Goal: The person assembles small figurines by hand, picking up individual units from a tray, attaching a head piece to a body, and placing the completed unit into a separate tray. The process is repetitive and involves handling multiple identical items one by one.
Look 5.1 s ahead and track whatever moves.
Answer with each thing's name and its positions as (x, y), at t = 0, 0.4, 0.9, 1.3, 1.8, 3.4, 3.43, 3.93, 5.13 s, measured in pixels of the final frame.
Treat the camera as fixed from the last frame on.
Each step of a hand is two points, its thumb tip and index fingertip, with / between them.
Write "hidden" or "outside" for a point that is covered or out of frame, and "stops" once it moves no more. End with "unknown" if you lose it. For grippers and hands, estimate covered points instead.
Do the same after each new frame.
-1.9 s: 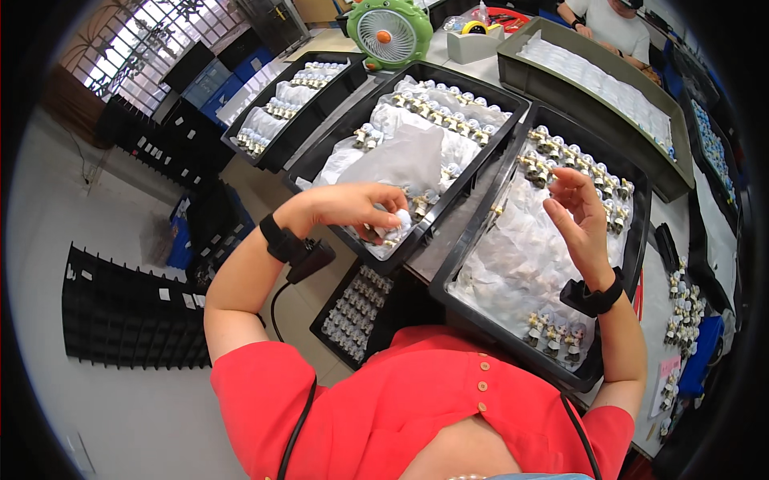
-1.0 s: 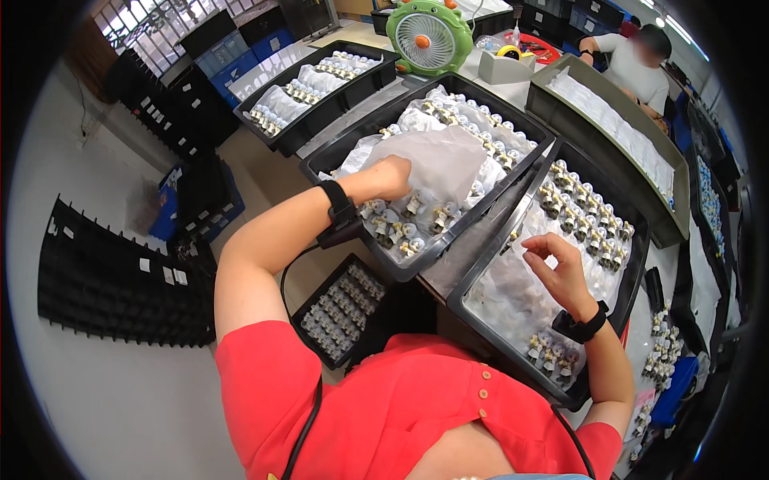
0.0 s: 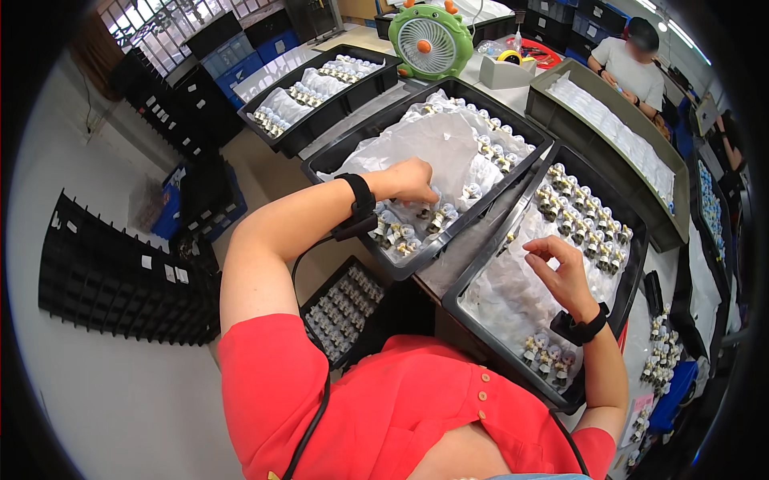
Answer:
white tissue paper sheet: (427, 150) (427, 150) (427, 150) (396, 171) (394, 152) (387, 157) stops
small blue-haired figurine: (533, 348) (533, 348) (533, 348) (533, 348) (533, 348) (568, 236) (569, 231) (559, 225) (574, 209)
left hand: (432, 200)/(417, 196) (403, 193)/(401, 175) (410, 204)/(404, 189) (367, 161)/(350, 132) (400, 120)/(402, 119) (558, 221)/(562, 228) (557, 215)/(562, 225) (551, 219)/(551, 220) (337, 311)/(338, 319)
right hand: (530, 259)/(528, 248) (529, 261)/(527, 249) (527, 262)/(527, 250) (526, 265)/(524, 253) (510, 299)/(509, 279) (568, 253)/(576, 224) (567, 247)/(577, 218) (557, 235)/(560, 210) (559, 216)/(582, 175)

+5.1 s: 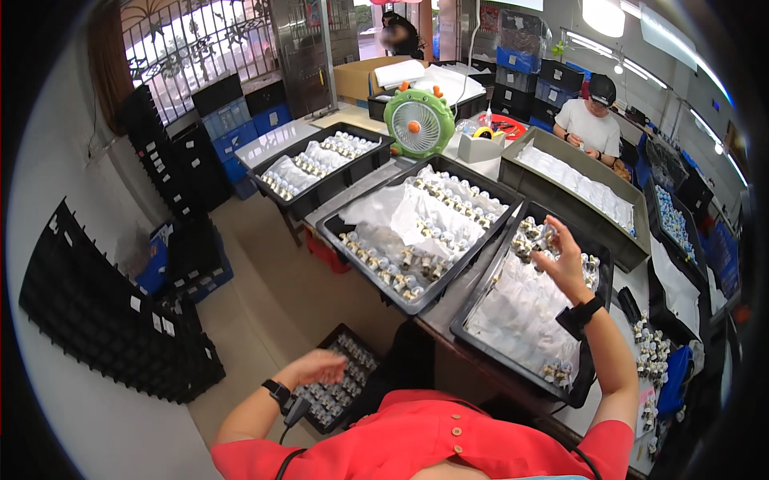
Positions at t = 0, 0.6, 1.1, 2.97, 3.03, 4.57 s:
small blue-haired figurine: (544, 241) (520, 256) (517, 261) (514, 284) (518, 276) (527, 258)
left hand: (340, 363)/(340, 372) (358, 422)/(355, 425) (366, 450)/(362, 454) (461, 313)/(475, 305) (460, 312)/(475, 305) (523, 246)/(530, 245)
right hand: (534, 254)/(548, 217) (511, 278)/(525, 230) (515, 286)/(520, 237) (495, 303)/(527, 248) (500, 299)/(533, 242) (522, 281)/(547, 232)

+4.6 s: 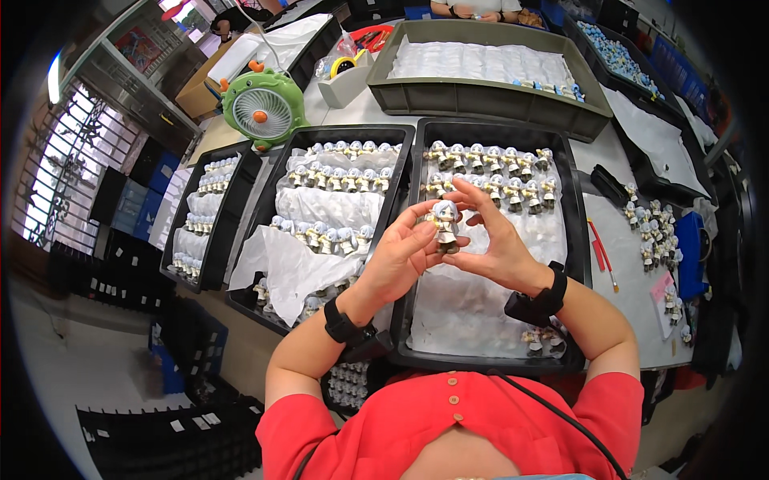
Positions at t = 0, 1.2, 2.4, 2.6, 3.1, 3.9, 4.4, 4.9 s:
white tissue paper sheet: (286, 266) (286, 266) (286, 266) (287, 245) (294, 270) stops
small blue-haired figurine: (445, 226) (442, 238) (305, 312) (312, 315) (312, 315) hidden hidden hidden
small blue-haired figurine: hidden hidden hidden hidden (297, 293) (380, 311) (436, 320) (436, 320)
small blue-haired figurine: (533, 340) (533, 340) (533, 340) (533, 340) (533, 340) (533, 340) (515, 312) (466, 235)
left hand: (430, 219)/(443, 200) (424, 211)/(461, 208) (304, 322)/(297, 304) (304, 271)/(296, 248) (307, 312)/(309, 289) (457, 323)/(457, 298) (482, 297)/(490, 270) (461, 239)/(470, 215)
right hand: (451, 258)/(455, 179) (442, 273)/(448, 190) (450, 261)/(439, 221) (455, 255)/(443, 220) (451, 258)/(440, 239) (515, 289)/(513, 276) (522, 323)/(522, 294) (477, 244)/(472, 209)

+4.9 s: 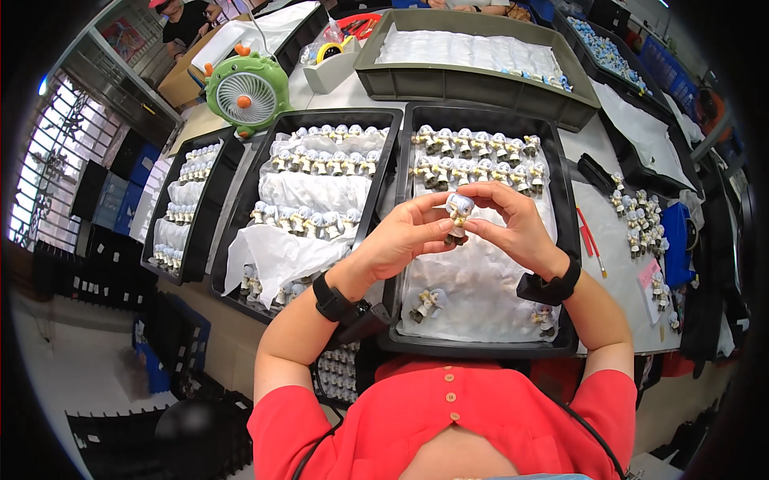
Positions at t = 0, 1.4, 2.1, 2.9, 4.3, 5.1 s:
small blue-haired figurine: (458, 216) (459, 218) (456, 217) (460, 235) (445, 225) (438, 221)
left hand: (452, 220)/(459, 198) (441, 205)/(458, 195) (430, 192)/(468, 199) (464, 231)/(468, 199) (464, 215)/(472, 214) (440, 200)/(459, 207)
right hand: (468, 226)/(463, 191) (464, 247)/(471, 175) (454, 255)/(468, 167) (481, 219)/(475, 173) (465, 232)/(450, 195) (459, 244)/(444, 189)

